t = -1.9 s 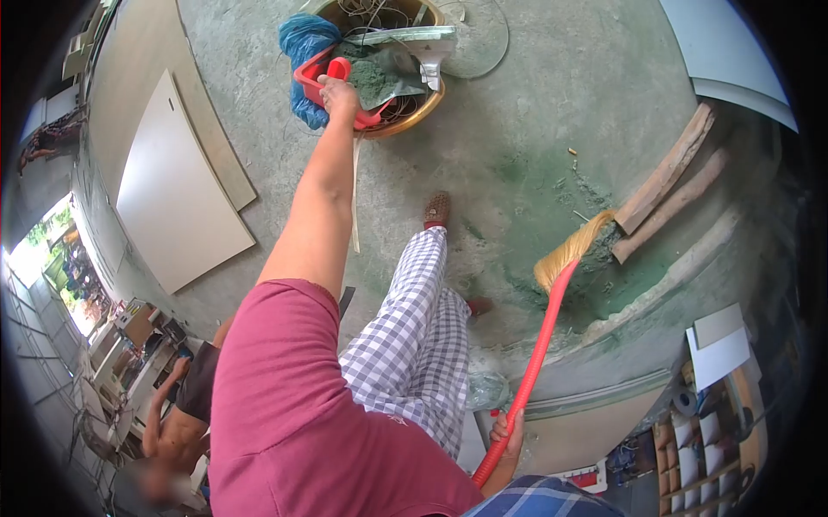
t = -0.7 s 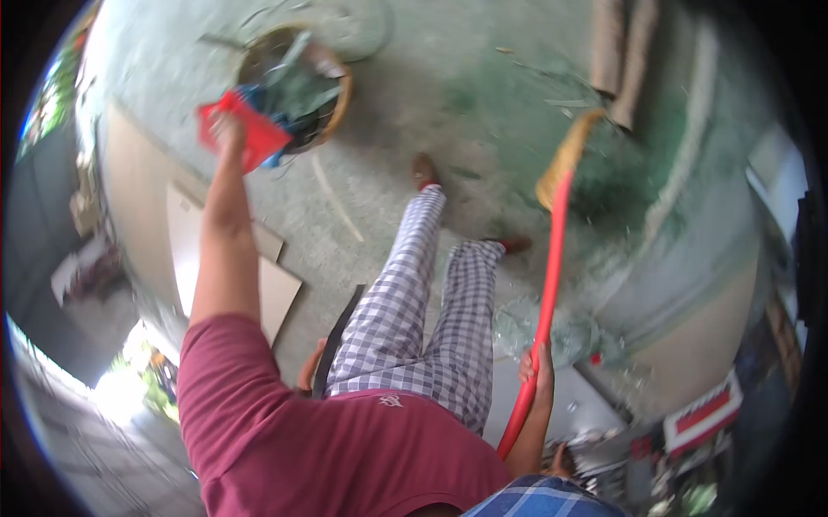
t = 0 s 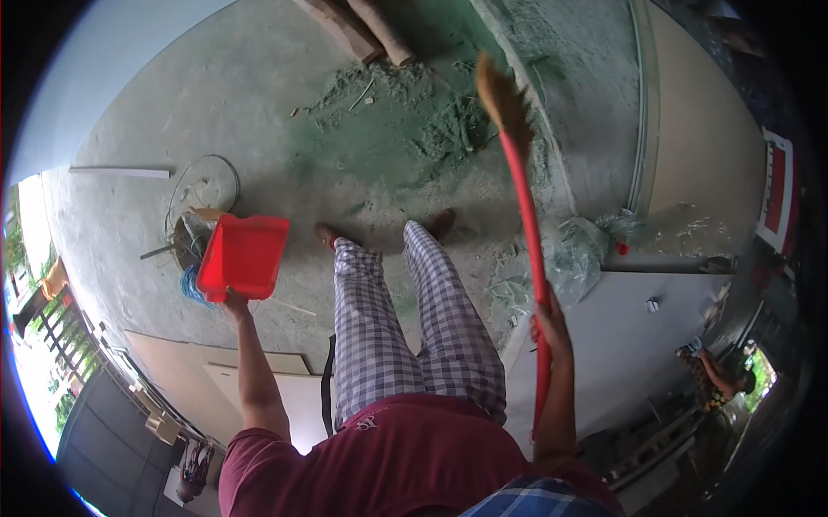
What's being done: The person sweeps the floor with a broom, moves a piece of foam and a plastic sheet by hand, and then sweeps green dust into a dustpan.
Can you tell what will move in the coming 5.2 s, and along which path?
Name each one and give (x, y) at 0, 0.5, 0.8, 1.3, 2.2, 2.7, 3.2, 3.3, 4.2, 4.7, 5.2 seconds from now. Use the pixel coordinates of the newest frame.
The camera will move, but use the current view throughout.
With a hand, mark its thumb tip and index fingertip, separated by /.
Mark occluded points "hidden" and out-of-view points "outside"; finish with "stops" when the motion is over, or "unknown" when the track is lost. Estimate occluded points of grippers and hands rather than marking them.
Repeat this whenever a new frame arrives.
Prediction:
straw broom with red handle: (527, 213) (588, 140) (555, 169) (599, 233) (551, 248) (588, 181) (675, 89) (685, 58) outside hidden hidden
red plastic dustpan: (245, 257) (287, 260) (279, 260) (281, 249) (263, 246) (245, 247) (272, 226) (298, 217) (449, 73) outside outside
left hand: (230, 285)/(224, 285) (266, 294)/(262, 293) (262, 291)/(256, 290) (262, 283)/(255, 279) (247, 280)/(231, 280) (230, 278)/(210, 284) (260, 275)/(241, 282) (277, 279)/(261, 283) (437, 100)/(401, 116) outside outside
right hand: (538, 300)/(545, 281) (584, 149)/(583, 152) (560, 195)/(558, 189) (597, 263)/(594, 256) (553, 265)/(547, 274) (586, 244)/(585, 232) (679, 149)/(679, 149) (685, 94)/(684, 96) outside unknown

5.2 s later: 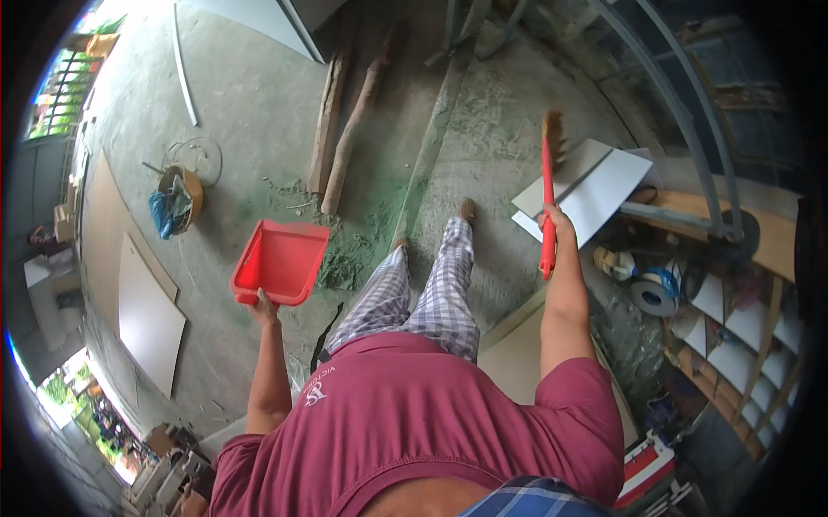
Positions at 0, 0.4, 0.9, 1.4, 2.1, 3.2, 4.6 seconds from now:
straw broom with red handle: (549, 187) (496, 173) (558, 107) (548, 117) (506, 103) (439, 291) (437, 347)
red plastic dustpan: (282, 261) (309, 251) (355, 246) (368, 302) (368, 320) (322, 369) (391, 422)
left hand: (261, 288)/(253, 286) (294, 283)/(281, 288) (345, 289)/(335, 297) (366, 337)/(358, 346) (367, 357)/(362, 366) (323, 395)/(318, 397) (396, 442)/(395, 445)
right hand: (541, 203)/(546, 203) (526, 210)/(522, 197) (561, 124)/(561, 121) (572, 143)/(565, 142) (519, 113)/(522, 123) (459, 320)/(463, 302) (447, 348)/(456, 354)

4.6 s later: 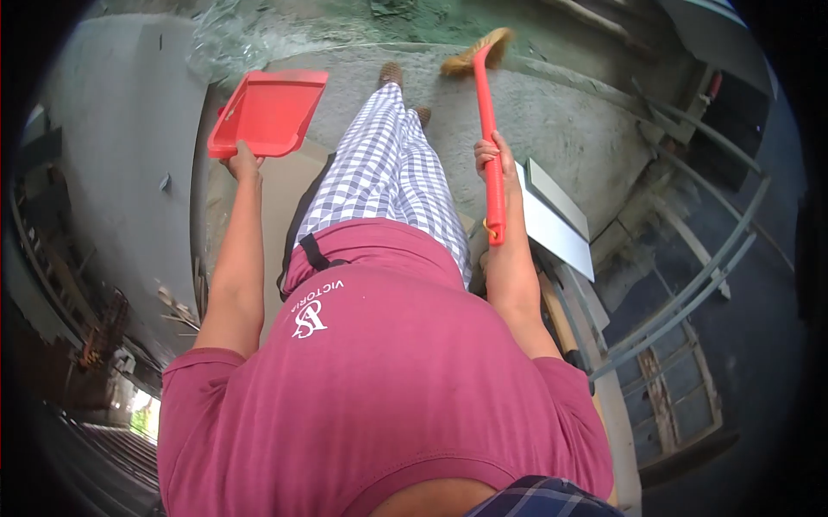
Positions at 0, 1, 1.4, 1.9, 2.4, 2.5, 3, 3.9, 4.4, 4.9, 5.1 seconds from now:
straw broom with red handle: (488, 119) (321, 47) (200, 17) outside outside outside outside hidden hidden outside outside
red plastic dustpan: (269, 114) (210, 176) (147, 130) (137, 124) (146, 109) (145, 109) (135, 85) (114, 53) (110, 49) (111, 37) (110, 34)
left hand: (244, 140)/(230, 146) (204, 207)/(203, 217) (139, 163)/(141, 166) (129, 151)/(132, 158) (135, 134)/(140, 143) (135, 130)/(140, 139) (122, 108)/(127, 118) (102, 74)/(104, 82) (100, 68)/(99, 77) (98, 56)/(97, 64) (97, 53)/(96, 62)
right hand: (493, 132)/(488, 146) (356, 80)/(366, 86) (212, 16)/(216, 21) outside outside outside outside outside outside outside outside

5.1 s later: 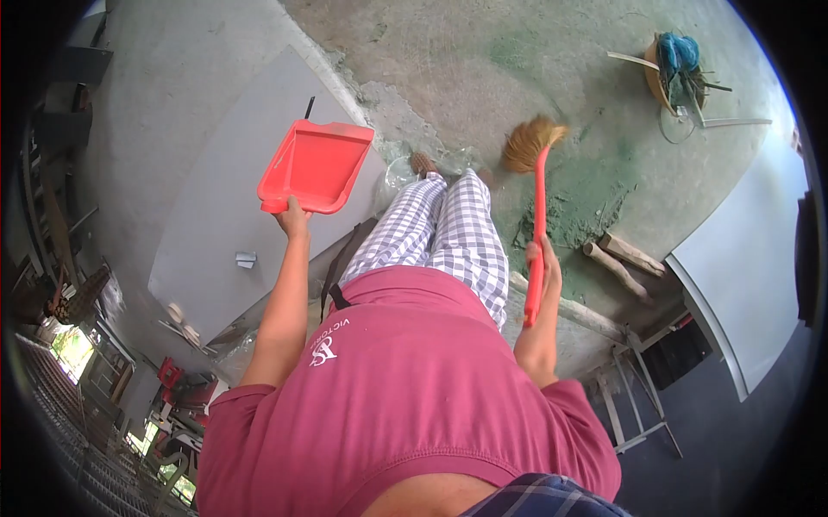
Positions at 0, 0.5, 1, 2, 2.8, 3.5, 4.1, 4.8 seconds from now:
straw broom with red handle: (540, 207) (406, 92) (563, 90) outside (603, 16) (629, 22) (664, 90) (652, 174)
red plastic dustpan: (317, 167) (309, 144) (317, 64) outside outside outside outside outside
left hand: (295, 197)/(279, 194) (286, 171)/(269, 174) (288, 84)/(270, 94) outside outside outside outside outside
right hand: (543, 235)/(536, 236) (427, 110)/(421, 107) (571, 119)/(565, 127) outside (618, 46)/(604, 47) (624, 36)/(617, 35) (658, 110)/(652, 107) (639, 180)/(633, 172)

